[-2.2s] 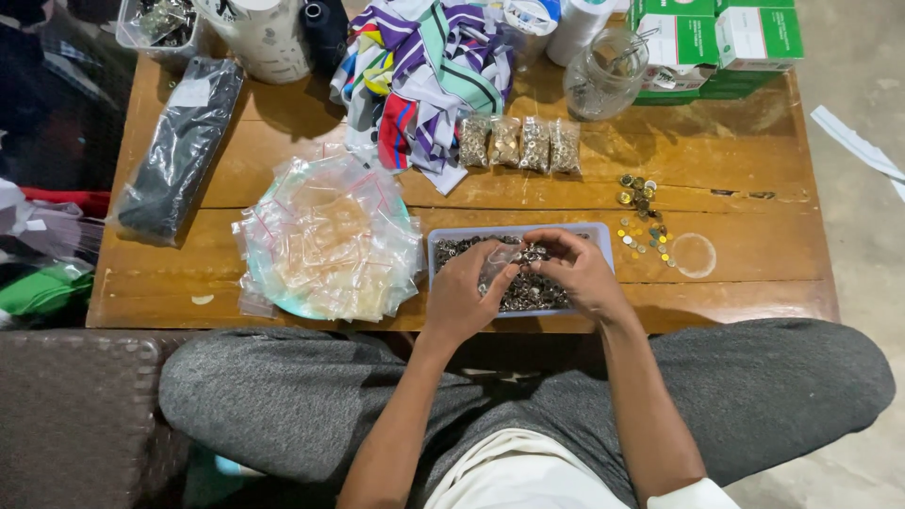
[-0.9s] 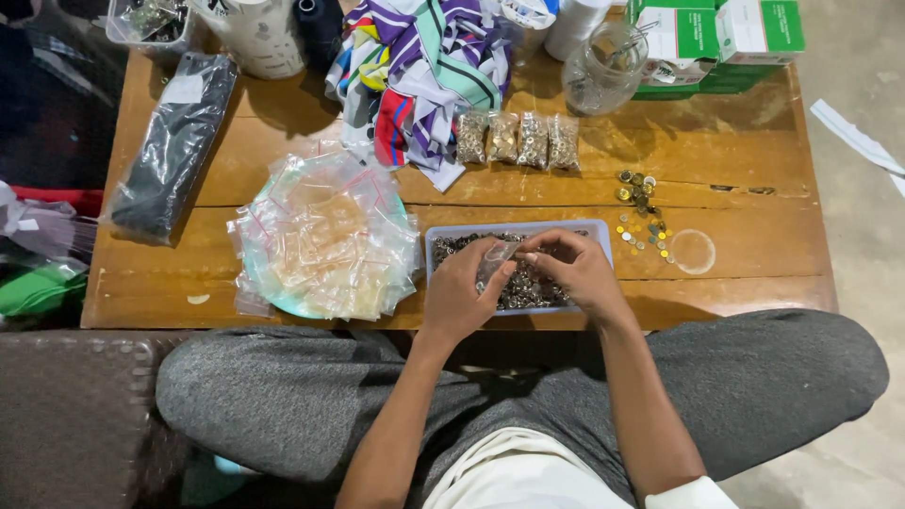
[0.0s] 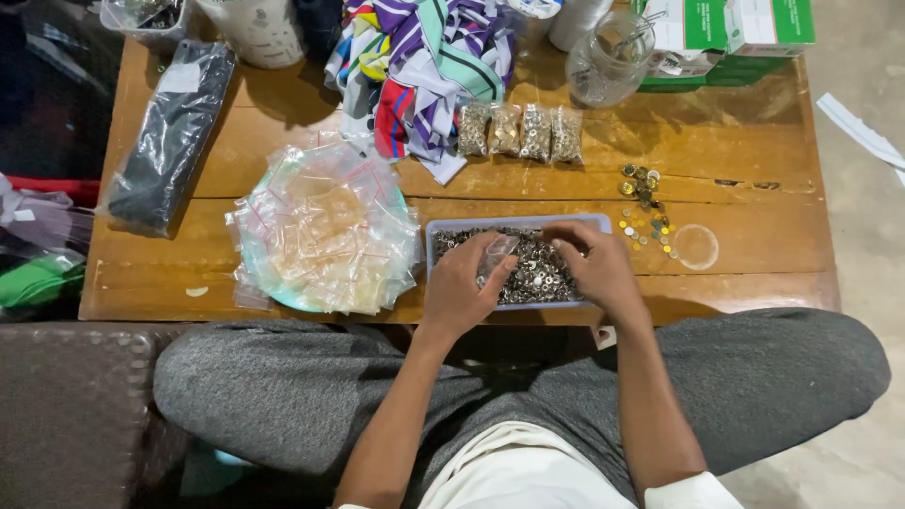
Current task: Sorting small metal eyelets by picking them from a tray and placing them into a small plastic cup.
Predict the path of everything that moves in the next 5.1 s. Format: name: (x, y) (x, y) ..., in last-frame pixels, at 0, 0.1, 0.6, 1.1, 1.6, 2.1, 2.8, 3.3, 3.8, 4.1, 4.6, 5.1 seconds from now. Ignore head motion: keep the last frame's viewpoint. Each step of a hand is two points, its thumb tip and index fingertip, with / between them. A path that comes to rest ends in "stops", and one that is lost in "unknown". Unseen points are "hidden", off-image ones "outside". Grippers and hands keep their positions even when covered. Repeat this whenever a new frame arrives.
small clear plastic bag: (496, 256) (498, 256) (499, 256) (510, 268) (486, 247) (494, 245) (485, 243) (485, 248) (504, 268) (495, 262) (496, 261) (489, 252)
left hand: (517, 261)/(504, 240) (518, 261)/(504, 240) (518, 264)/(505, 241) (517, 287)/(509, 248) (511, 273)/(488, 231) (504, 270)/(492, 231) (503, 263)/(488, 231) (508, 263)/(494, 232) (527, 292)/(509, 253) (520, 277)/(509, 251) (501, 260)/(508, 244) (515, 275)/(491, 220)
right hand: (551, 246)/(541, 228) (549, 253)/(538, 236) (539, 257)/(538, 250) (532, 260)/(532, 258) (536, 249)/(528, 235) (547, 240)/(537, 231) (546, 238)/(541, 232) (529, 251)/(526, 238) (523, 262)/(521, 253) (558, 234)/(551, 224) (530, 246)/(527, 236) (544, 248)/(534, 236)

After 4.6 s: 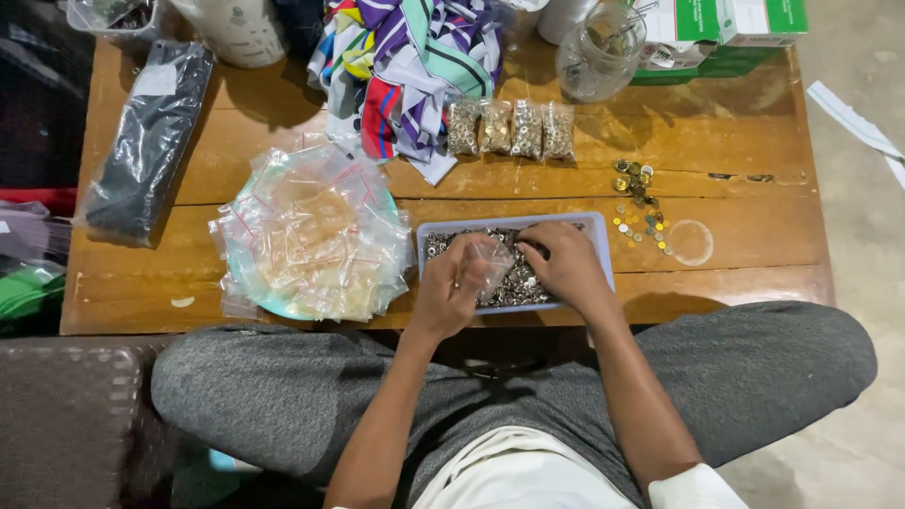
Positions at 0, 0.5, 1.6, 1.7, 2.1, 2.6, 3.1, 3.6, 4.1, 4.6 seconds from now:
left hand: (492, 265)/(498, 248) (506, 280)/(481, 224) (511, 287)/(495, 251) (507, 285)/(496, 253) (509, 276)/(500, 254) (514, 282)/(492, 257) (516, 274)/(497, 255) (490, 261)/(496, 246) stops
right hand: (522, 247)/(519, 237) (536, 248)/(526, 236) (523, 258)/(521, 248) (524, 260)/(519, 252) (539, 248)/(527, 237) (517, 274)/(510, 250) (522, 252)/(513, 234) (520, 249)/(510, 236) (555, 254)/(535, 225) (537, 254)/(533, 229)

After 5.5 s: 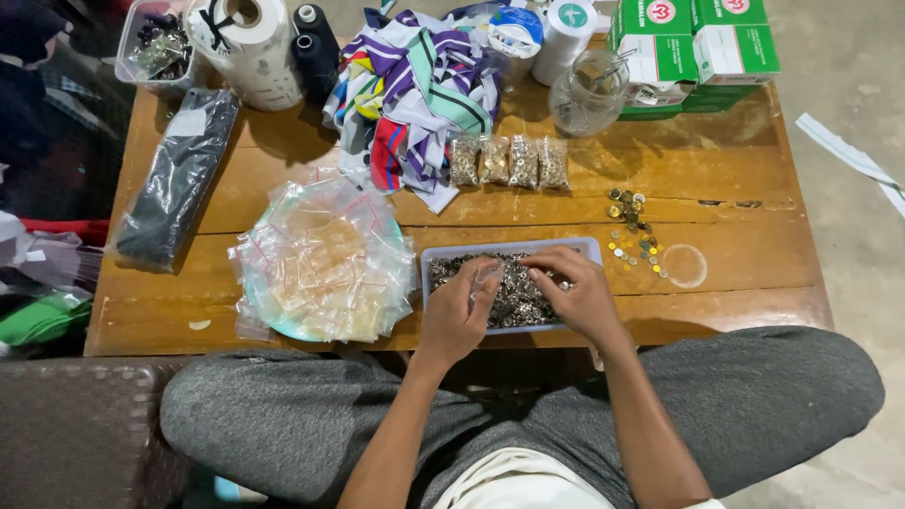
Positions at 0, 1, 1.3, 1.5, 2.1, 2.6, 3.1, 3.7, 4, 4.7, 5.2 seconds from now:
left hand: (494, 279)/(499, 260) (512, 293)/(509, 268) (512, 290)/(510, 267) (512, 291)/(509, 267) (510, 291)/(506, 266) (511, 290)/(507, 265) (511, 288)/(507, 263) (510, 289)/(506, 264) (510, 288)/(507, 264) (509, 301)/(509, 270) (509, 295)/(507, 270)
right hand: (528, 274)/(521, 263) (521, 289)/(514, 272) (522, 287)/(516, 273) (523, 282)/(518, 271) (539, 269)/(535, 252) (536, 274)/(531, 261) (526, 293)/(522, 280) (528, 274)/(530, 269) (534, 271)/(537, 265) (518, 284)/(515, 275) (535, 264)/(531, 258)

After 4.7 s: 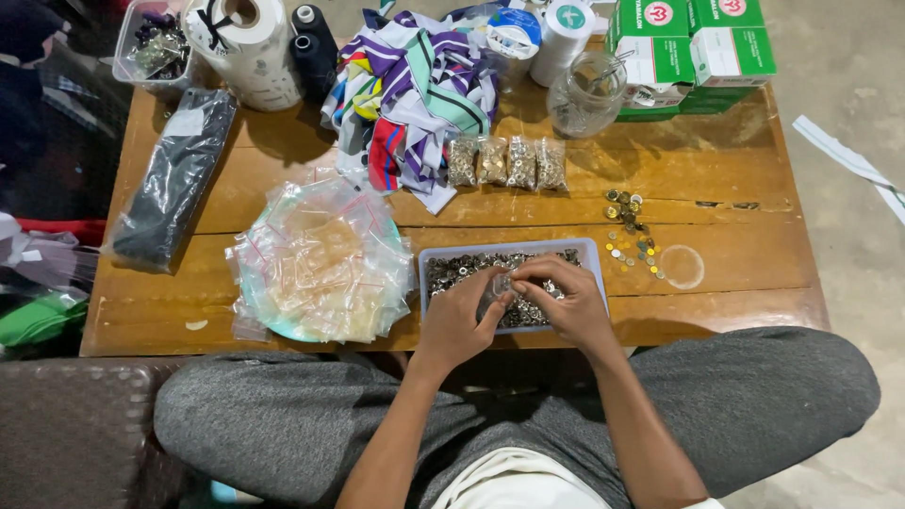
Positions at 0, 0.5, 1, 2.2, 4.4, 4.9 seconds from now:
small clear plastic bag: (496, 290) (497, 288) (467, 283) (496, 288) (492, 280) (499, 286)
left hand: (506, 302)/(506, 271) (506, 297)/(504, 271) (478, 276)/(482, 255) (502, 304)/(502, 269) (484, 486)/(454, 449) (476, 294)/(486, 276)
right hand: (515, 285)/(512, 276) (532, 265)/(529, 260) (519, 286)/(512, 272) (513, 286)/(510, 276) stops

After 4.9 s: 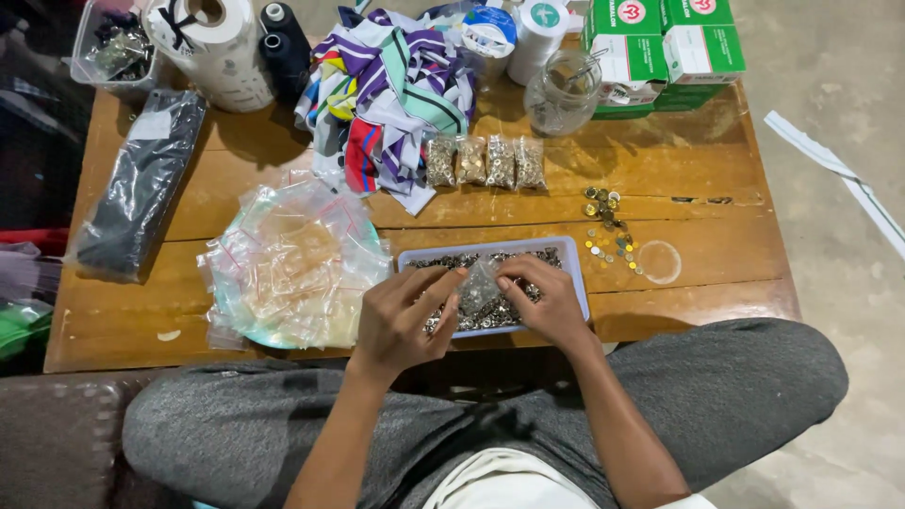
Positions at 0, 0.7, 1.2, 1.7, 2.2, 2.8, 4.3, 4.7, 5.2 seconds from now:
small clear plastic bag: (479, 286) (465, 280) (410, 264) (419, 267) (429, 270) (443, 275) (444, 277) (446, 277) (473, 286)
left hand: (455, 295)/(465, 276) (472, 295)/(463, 257) (433, 263)/(416, 239) (430, 264)/(431, 245) (458, 275)/(433, 241) (467, 284)/(457, 258) (469, 280)/(460, 258) (470, 283)/(460, 261) (490, 303)/(471, 266)
right hand: (498, 281)/(494, 279) (485, 293)/(474, 279) (458, 287)/(451, 269) (488, 275)/(482, 262) (498, 264)/(498, 260) (502, 267)/(500, 261) (494, 264)/(491, 259) (500, 258)/(497, 256) (498, 275)/(498, 262)

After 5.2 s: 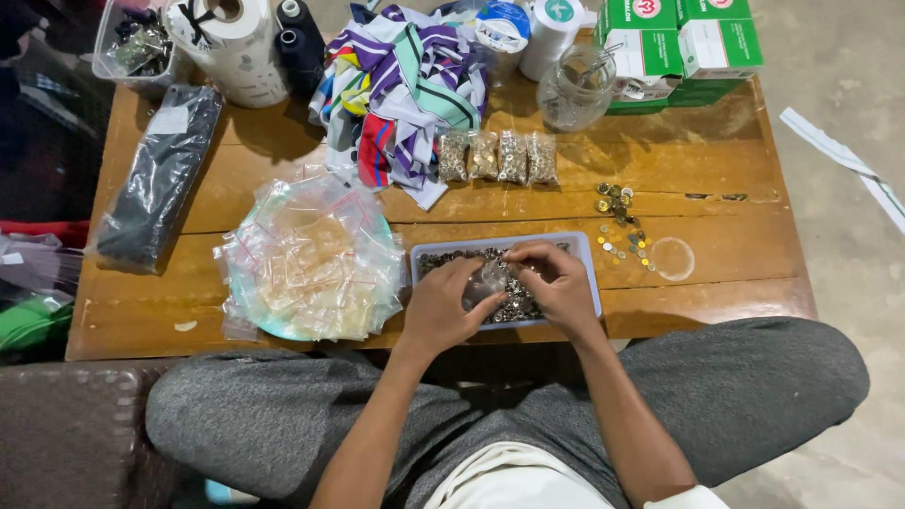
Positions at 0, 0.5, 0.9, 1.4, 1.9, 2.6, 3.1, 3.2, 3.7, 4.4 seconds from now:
small clear plastic bag: (486, 280) (481, 284) (474, 278) (477, 277) (476, 278) (477, 280) (477, 281) (477, 279) (475, 277) (461, 271)
left hand: (503, 298)/(485, 261) (496, 291)/(488, 270) (502, 296)/(475, 266) (499, 291)/(476, 268) (501, 293)/(477, 270) (501, 293)/(479, 271) (501, 293)/(480, 270) (501, 294)/(480, 270) (501, 293)/(479, 268) (493, 277)/(470, 260)
right hand: (512, 270)/(512, 257) (514, 269)/(503, 258) (504, 287)/(494, 272) (509, 275)/(500, 262) (511, 272)/(502, 265) (509, 274)/(506, 268) (512, 271)/(508, 266) (512, 270)/(508, 265) (510, 271)/(506, 264) (520, 260)/(521, 254)

